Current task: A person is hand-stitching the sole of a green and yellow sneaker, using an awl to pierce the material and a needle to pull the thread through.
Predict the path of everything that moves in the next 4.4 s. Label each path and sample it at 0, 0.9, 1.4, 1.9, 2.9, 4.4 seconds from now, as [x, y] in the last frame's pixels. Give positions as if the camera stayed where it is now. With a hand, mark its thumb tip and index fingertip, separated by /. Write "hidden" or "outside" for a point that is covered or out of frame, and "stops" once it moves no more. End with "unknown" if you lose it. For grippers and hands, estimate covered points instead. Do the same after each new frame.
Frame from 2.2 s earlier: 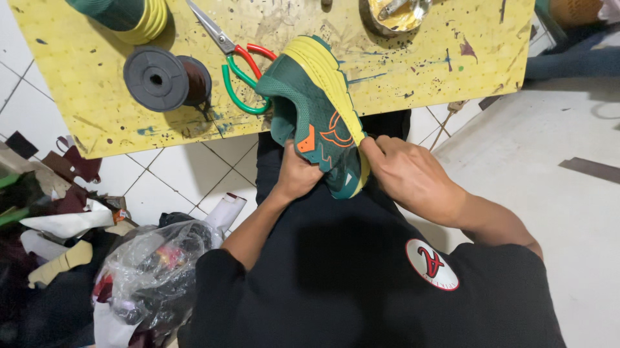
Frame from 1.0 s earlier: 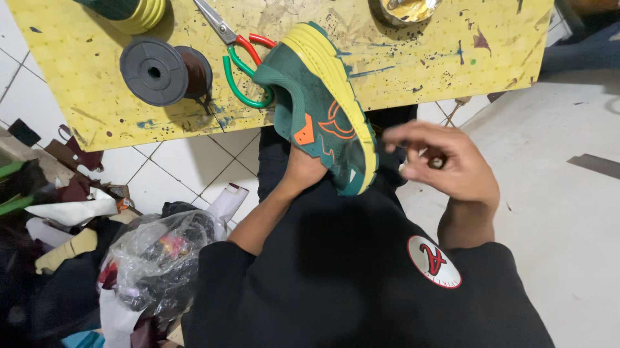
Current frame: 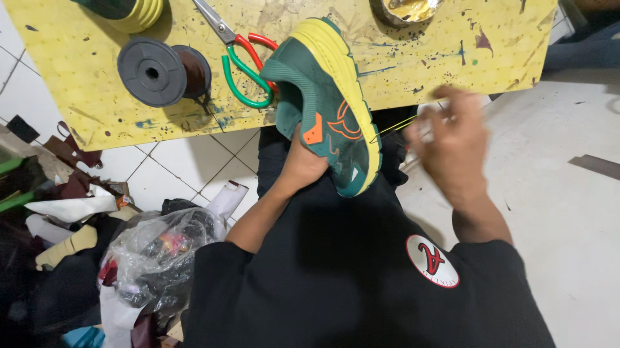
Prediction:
stitching awl: [428, 128] [403, 152] hidden hidden hidden [397, 170]
yellow stitching thread: [395, 127] [379, 135] [378, 160] [381, 145] [376, 159] [392, 118]
left hand: [348, 138]/[343, 141] [305, 111]/[318, 105] [262, 105]/[276, 122] [322, 120]/[327, 104] [351, 150]/[361, 123] [346, 164]/[345, 135]
right hand: [423, 116]/[428, 120] [364, 165]/[379, 120] [357, 153]/[393, 172] [358, 167]/[376, 137] [351, 162]/[379, 167] [387, 163]/[375, 153]

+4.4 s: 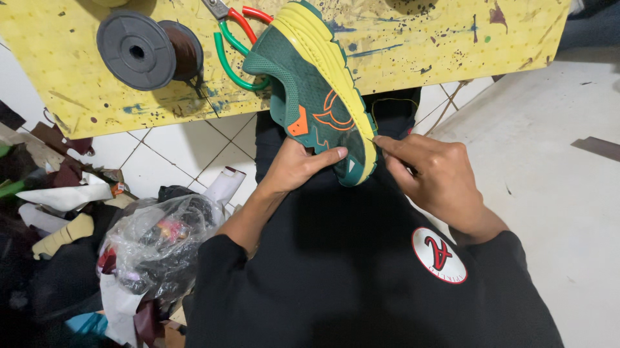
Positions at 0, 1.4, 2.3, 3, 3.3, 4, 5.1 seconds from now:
stitching awl: [399, 159] [387, 145] [381, 141] hidden hidden [391, 136] [413, 138]
yellow stitching thread: [395, 101] [395, 101] [395, 101] [395, 101] [395, 101] [399, 102] [387, 131]
left hand: [345, 153]/[344, 122] [343, 153]/[342, 121] [290, 136]/[296, 104] [317, 118]/[327, 101] [340, 130]/[344, 110] [347, 132]/[343, 123] [334, 123]/[334, 124]
right hand: [389, 152]/[376, 142] [383, 140]/[389, 150] [371, 143]/[386, 145] [383, 145]/[379, 142] [399, 151]/[384, 143] [401, 139]/[394, 141] [402, 138]/[387, 134]

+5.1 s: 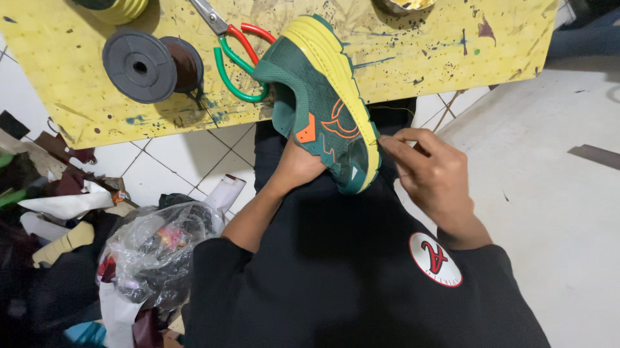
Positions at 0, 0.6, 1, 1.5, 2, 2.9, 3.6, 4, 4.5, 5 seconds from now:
stitching awl: [405, 146] [383, 139] [388, 142] [393, 146] [398, 150] hidden hidden hidden [409, 155] [401, 167]
yellow stitching thread: [382, 139] [378, 136] [428, 136] [373, 148] [374, 155] [374, 167] [374, 159] [374, 147] hidden hidden
left hand: [329, 132]/[329, 133] [317, 130]/[321, 135] [303, 126]/[309, 135] [302, 121]/[307, 133] [279, 116]/[290, 112] [304, 116]/[312, 105] [328, 138]/[337, 123] [321, 144]/[330, 128] [342, 158]/[340, 126] [348, 157]/[342, 122]
right hand: [395, 146]/[380, 142] [383, 135]/[387, 132] outside/[600, 139] [356, 161]/[372, 145] [356, 153]/[383, 152] [347, 176]/[383, 175] [351, 164]/[386, 172] [349, 156]/[385, 162] [415, 147]/[395, 133] [385, 158]/[373, 150]

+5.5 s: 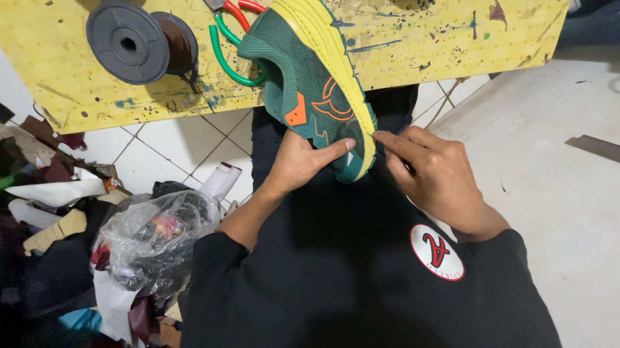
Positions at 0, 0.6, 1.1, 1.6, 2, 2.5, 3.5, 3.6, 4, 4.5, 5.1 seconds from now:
green and yellow sneaker: [312, 83] [313, 82] [307, 85] [311, 82] [310, 81] [312, 83] [319, 85] [315, 86] [316, 86] [320, 87] [314, 63]
stitching awl: [401, 159] [383, 146] [386, 142] [385, 138] [386, 137] [395, 136] [414, 134] [411, 137] [415, 146] [416, 155] [398, 121]
yellow stitching thread: hidden hidden hidden hidden hidden hidden [394, 134] [390, 136] [382, 137] [391, 136] [382, 115]
left hand: [348, 145]/[343, 108] [352, 141]/[344, 103] [353, 140]/[345, 109] [344, 150]/[342, 110] [331, 132]/[334, 106] [324, 121]/[333, 108] [344, 135]/[343, 116] [347, 135]/[344, 111] [350, 137]/[346, 106] [349, 139]/[341, 98] [332, 122]/[316, 66]
right hand: [388, 146]/[376, 137] [386, 151]/[383, 147] [377, 136]/[391, 153] [373, 133]/[391, 144] [376, 134]/[386, 144] [401, 144]/[381, 132] [428, 135]/[416, 133] [415, 136]/[406, 131] [393, 139]/[387, 146] [399, 152]/[390, 147] [406, 119]/[390, 125]

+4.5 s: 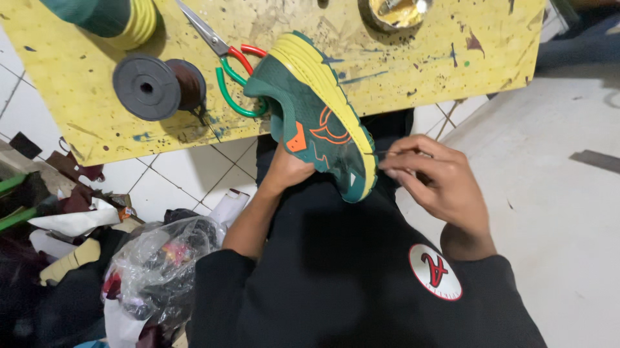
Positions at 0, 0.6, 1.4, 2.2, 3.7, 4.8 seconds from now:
green and yellow sneaker: [314, 112] [308, 91] [313, 90] [308, 88] [294, 92] [302, 90]
stitching awl: [405, 170] [385, 140] [377, 116] [479, 120] hidden hidden
yellow stitching thread: [380, 154] [370, 135] [368, 115] [402, 118] [382, 118] [374, 124]
left hand: [344, 158]/[334, 121] [328, 143]/[311, 94] [335, 125]/[328, 77] [321, 123]/[322, 95] [289, 116]/[288, 90] [320, 147]/[331, 119]
right hand: [389, 168]/[379, 163] [392, 137]/[378, 143] [387, 123]/[386, 129] [473, 108]/[474, 107] [339, 152]/[345, 126] [353, 137]/[379, 146]

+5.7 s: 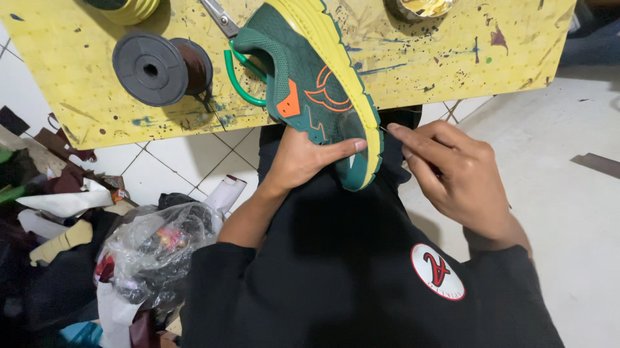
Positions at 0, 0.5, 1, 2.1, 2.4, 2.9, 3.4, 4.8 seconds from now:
stitching awl: [403, 141] [403, 147] [395, 145] [391, 133] hidden hidden hidden [409, 154]
left hand: [363, 142]/[351, 107] [365, 141]/[351, 107] [366, 138]/[352, 107] [356, 143]/[346, 109] [288, 105]/[300, 86] [312, 111]/[320, 94] [337, 130]/[324, 141] [374, 154]/[355, 128]
right hand: [410, 148]/[391, 127] [401, 148]/[380, 130] [401, 156]/[385, 133] [384, 134]/[385, 136] [390, 127]/[409, 139] [422, 135]/[400, 131] [421, 142]/[400, 137] [396, 153]/[387, 165]

